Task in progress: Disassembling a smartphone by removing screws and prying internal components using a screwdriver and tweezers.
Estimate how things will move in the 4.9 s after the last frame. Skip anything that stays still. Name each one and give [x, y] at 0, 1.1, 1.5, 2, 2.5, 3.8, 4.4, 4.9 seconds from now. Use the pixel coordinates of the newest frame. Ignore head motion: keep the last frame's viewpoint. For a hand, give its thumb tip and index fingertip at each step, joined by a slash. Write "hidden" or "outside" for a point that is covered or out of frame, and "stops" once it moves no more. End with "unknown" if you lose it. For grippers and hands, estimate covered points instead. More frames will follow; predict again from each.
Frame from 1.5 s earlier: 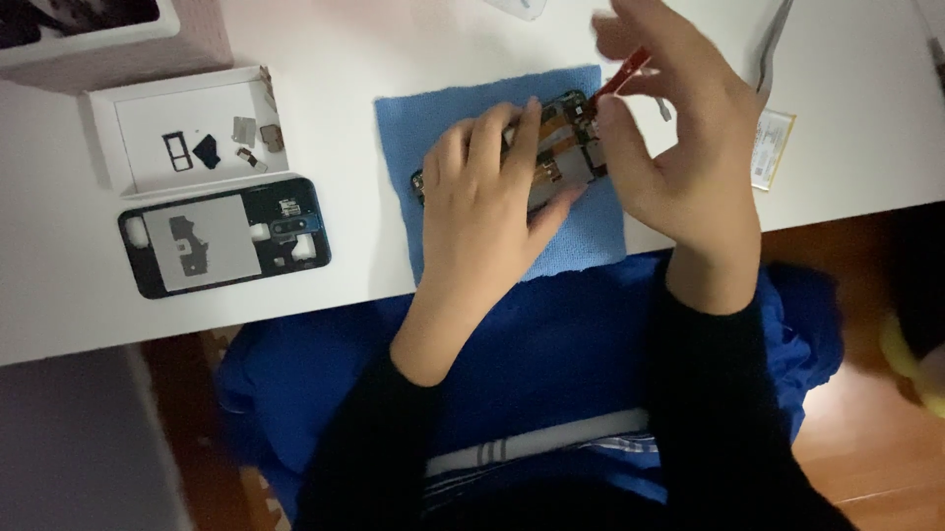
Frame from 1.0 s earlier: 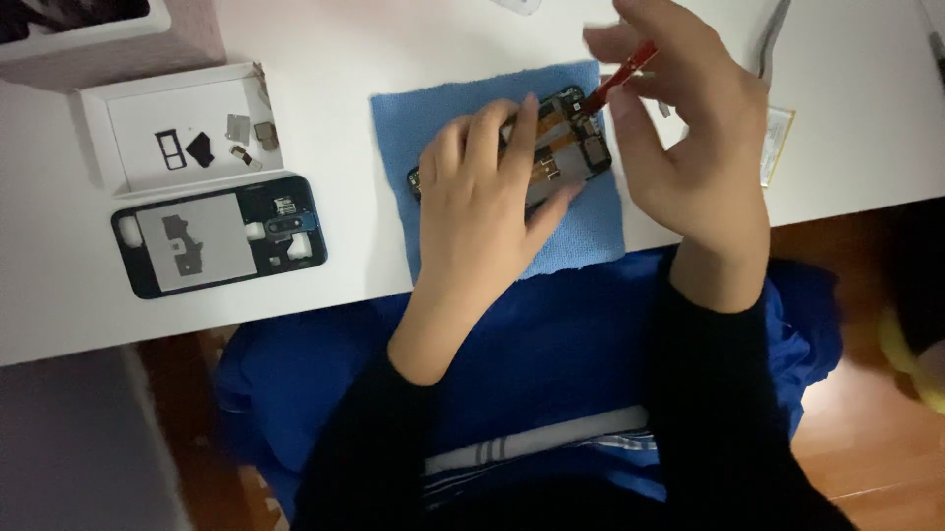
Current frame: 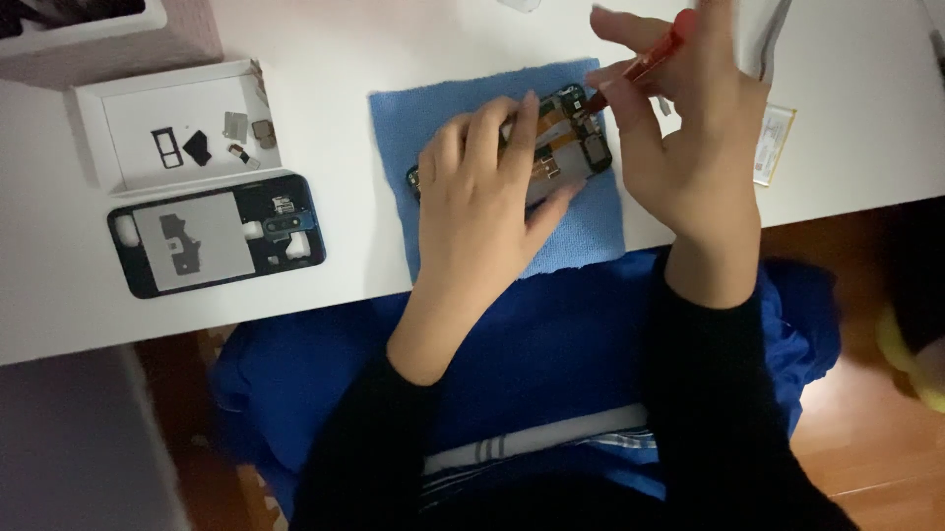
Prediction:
red precision screwdriver: [638, 69] [627, 72] [637, 76] [678, 69] [634, 74] [628, 71] [639, 76] [747, 96]
right hand: [601, 69]/outside [629, 71]/outside [632, 61]/[655, 10] [678, 50]/outside [610, 66]/[669, 7] [621, 56]/outside [642, 47]/[704, 0] [688, 37]/outside

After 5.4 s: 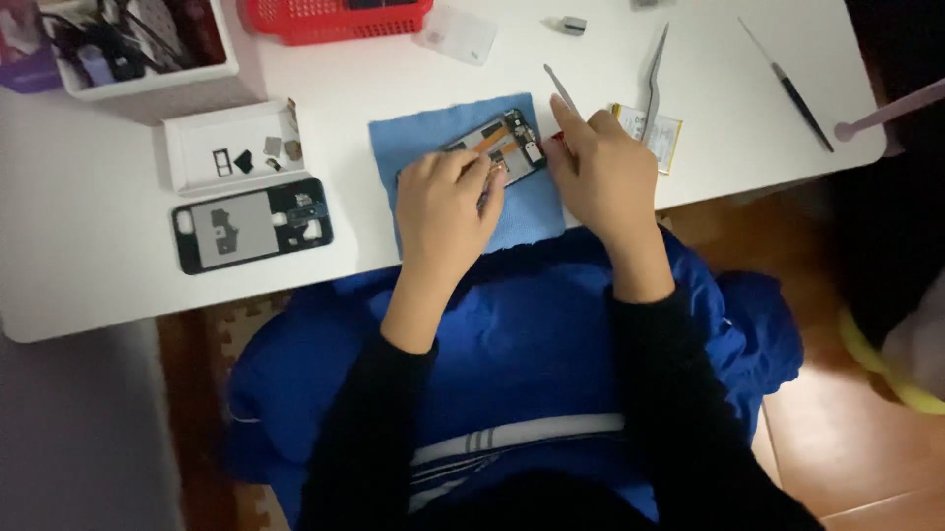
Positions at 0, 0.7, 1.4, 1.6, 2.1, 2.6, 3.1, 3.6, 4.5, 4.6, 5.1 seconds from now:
small silver magnet: [573, 25] [545, 68] [519, 110] [533, 153] [518, 163] [519, 164] [517, 162] [534, 150] [514, 191] [512, 194] [437, 157]
left hand: [499, 169]/[486, 159] [498, 178]/[483, 163] [498, 175]/[487, 167] [505, 180]/[495, 158] [504, 179]/[502, 145] [508, 181]/[500, 150] [507, 182]/[498, 151] [505, 175]/[501, 143] [512, 192]/[514, 167] [512, 193]/[515, 170] [451, 164]/[439, 152]
right hand: [550, 138]/[559, 96] [557, 34]/[559, 26] [536, 114]/[531, 99] [553, 165]/[539, 139] [529, 167]/[515, 143] [528, 164]/[514, 143] [530, 166]/[515, 143] [555, 158]/[532, 128] [532, 191]/[536, 175] [531, 194]/[532, 182] [560, 161]/[558, 162]

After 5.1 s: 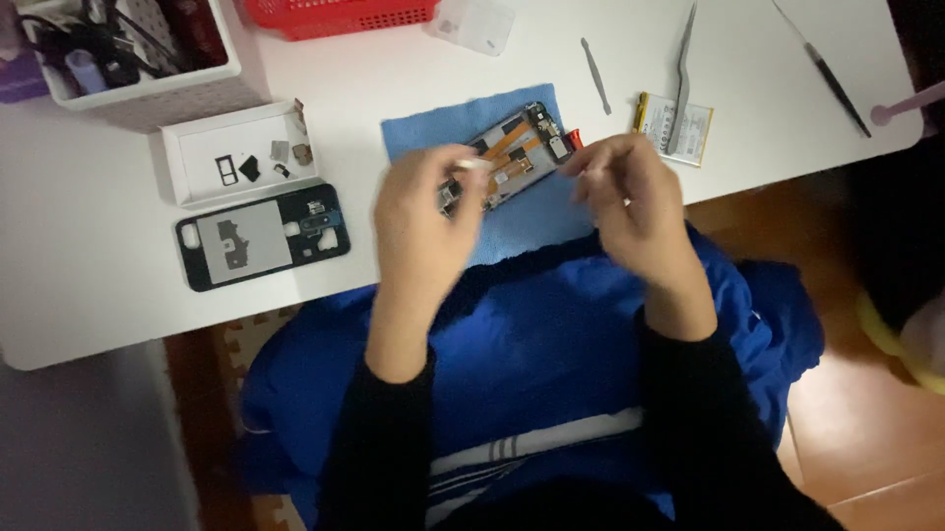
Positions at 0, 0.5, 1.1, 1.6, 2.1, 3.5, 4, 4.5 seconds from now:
opened smartphone chassis: [503, 162] [503, 162] [503, 162] [503, 162] [503, 162] [489, 179] stops
small silver magnet: [468, 164] hidden hidden hidden hidden [374, 175] stops
clear plastic screw box: [472, 24] [472, 24] [493, 56] [499, 56] [500, 73] [478, 59] stops
left hand: [483, 170]/[470, 158] [421, 162]/[404, 137] [461, 65]/[473, 69] [481, 52]/[481, 51] [483, 53]/[485, 56] [486, 223]/[456, 166] [484, 228]/[453, 175] [479, 222]/[450, 172]
right hand: [594, 166]/[592, 167] [528, 38]/[527, 41] [525, 49]/[521, 49] [528, 57]/[519, 51] [516, 59]/[514, 57] [578, 174]/[599, 179] [537, 171]/[543, 147] [652, 117]/[688, 113]

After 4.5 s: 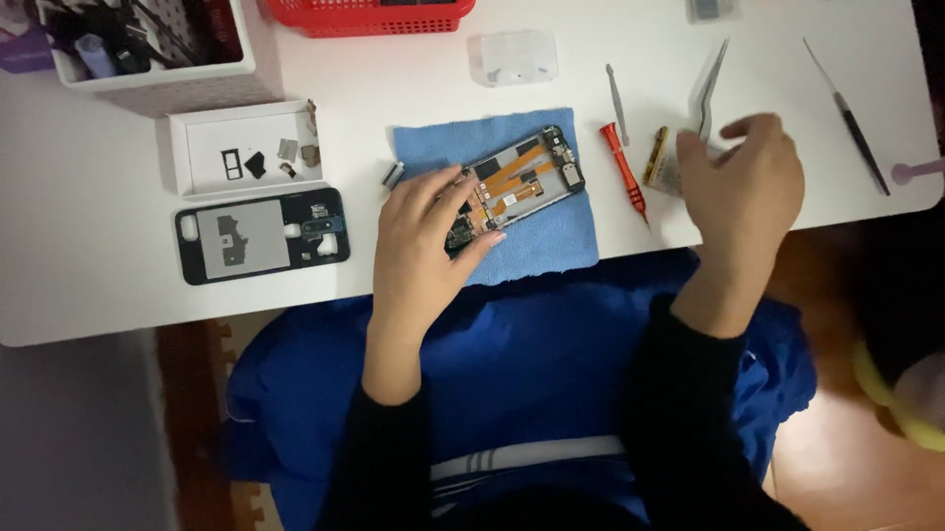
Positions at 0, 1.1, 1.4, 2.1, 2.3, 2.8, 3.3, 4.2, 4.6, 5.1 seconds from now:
curved metal tweezers: [706, 103] [817, 169] [704, 165] [697, 160] [694, 166] stops
right hand: [691, 137]/[729, 136] [832, 174]/[777, 151] [748, 152]/[717, 152] [732, 143]/[704, 146] [707, 146]/[696, 152] [714, 143]/[691, 153] [719, 143]/[696, 151] [710, 140]/[691, 150] stops

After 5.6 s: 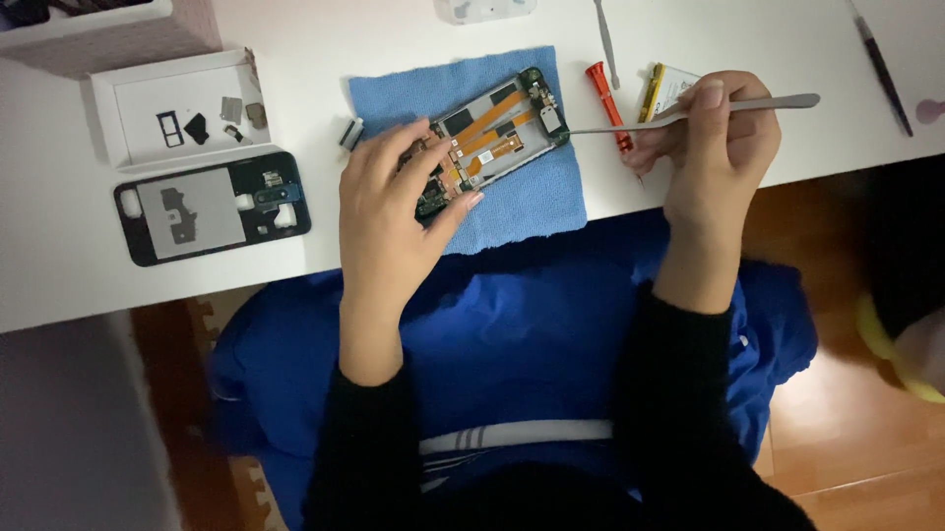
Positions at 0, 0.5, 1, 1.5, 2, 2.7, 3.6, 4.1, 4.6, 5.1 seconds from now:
red precision screwdriver: [613, 114] [613, 114] [613, 114] [613, 114] [613, 114] [613, 114] [613, 114] [613, 114] [632, 127] [636, 130]
curved metal tweezers: [692, 114] [732, 108] [721, 129] [710, 128] [738, 114] [696, 83] [729, 70] [683, 92] stops
black loudspeaker module: [549, 112] [572, 91] [582, 110] stops
flat metal pry tool: [607, 38] [607, 38] [607, 38] [607, 38] [607, 38] [607, 38] [607, 38] [607, 38] [607, 47] [595, 60]
left hand: [475, 193]/[448, 143] [474, 192]/[447, 144] [474, 194]/[447, 145] [475, 194]/[446, 144] [463, 224]/[406, 130] [440, 228]/[386, 129] [437, 235]/[394, 146] [439, 228]/[393, 147] stops
right hand: [716, 81]/[695, 94] [782, 90]/[757, 90] [740, 105]/[714, 113] [719, 100]/[701, 107] [760, 105]/[749, 82] [735, 94]/[731, 55] [719, 96]/[761, 60] [666, 117]/[673, 91] [621, 123]/[642, 120] [635, 144]/[659, 110]

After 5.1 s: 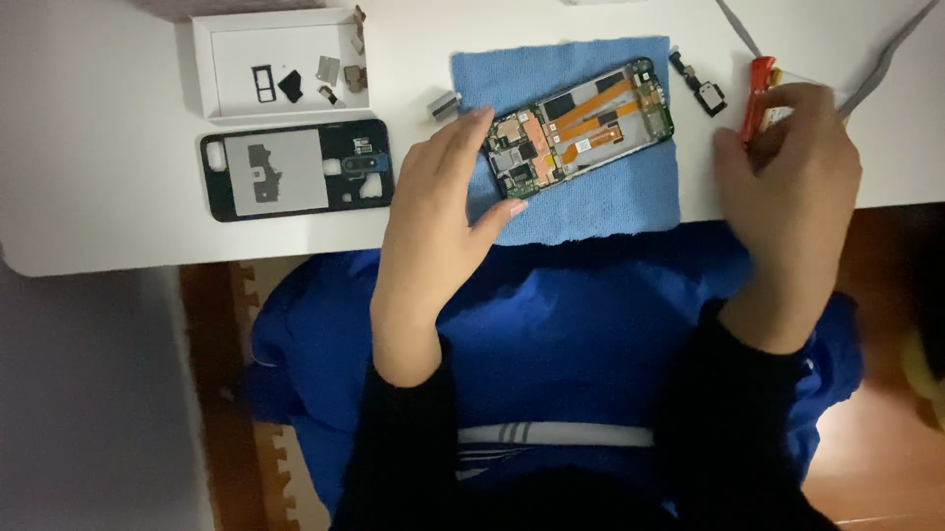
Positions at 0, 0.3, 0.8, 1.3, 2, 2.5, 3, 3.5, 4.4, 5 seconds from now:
red precision screwdriver: [754, 115] [755, 121] [820, 82] [631, 110] [593, 115] [579, 128] [561, 135] [561, 137] [564, 147] [570, 153]
right hand: [730, 132]/[769, 96] [756, 143]/[793, 74] [850, 106]/[856, 67] [569, 140]/[580, 114] [549, 146]/[558, 126] [558, 154]/[631, 46] [532, 129]/[541, 108] [524, 170]/[553, 119] [562, 157]/[572, 116] [525, 197]/[560, 133]

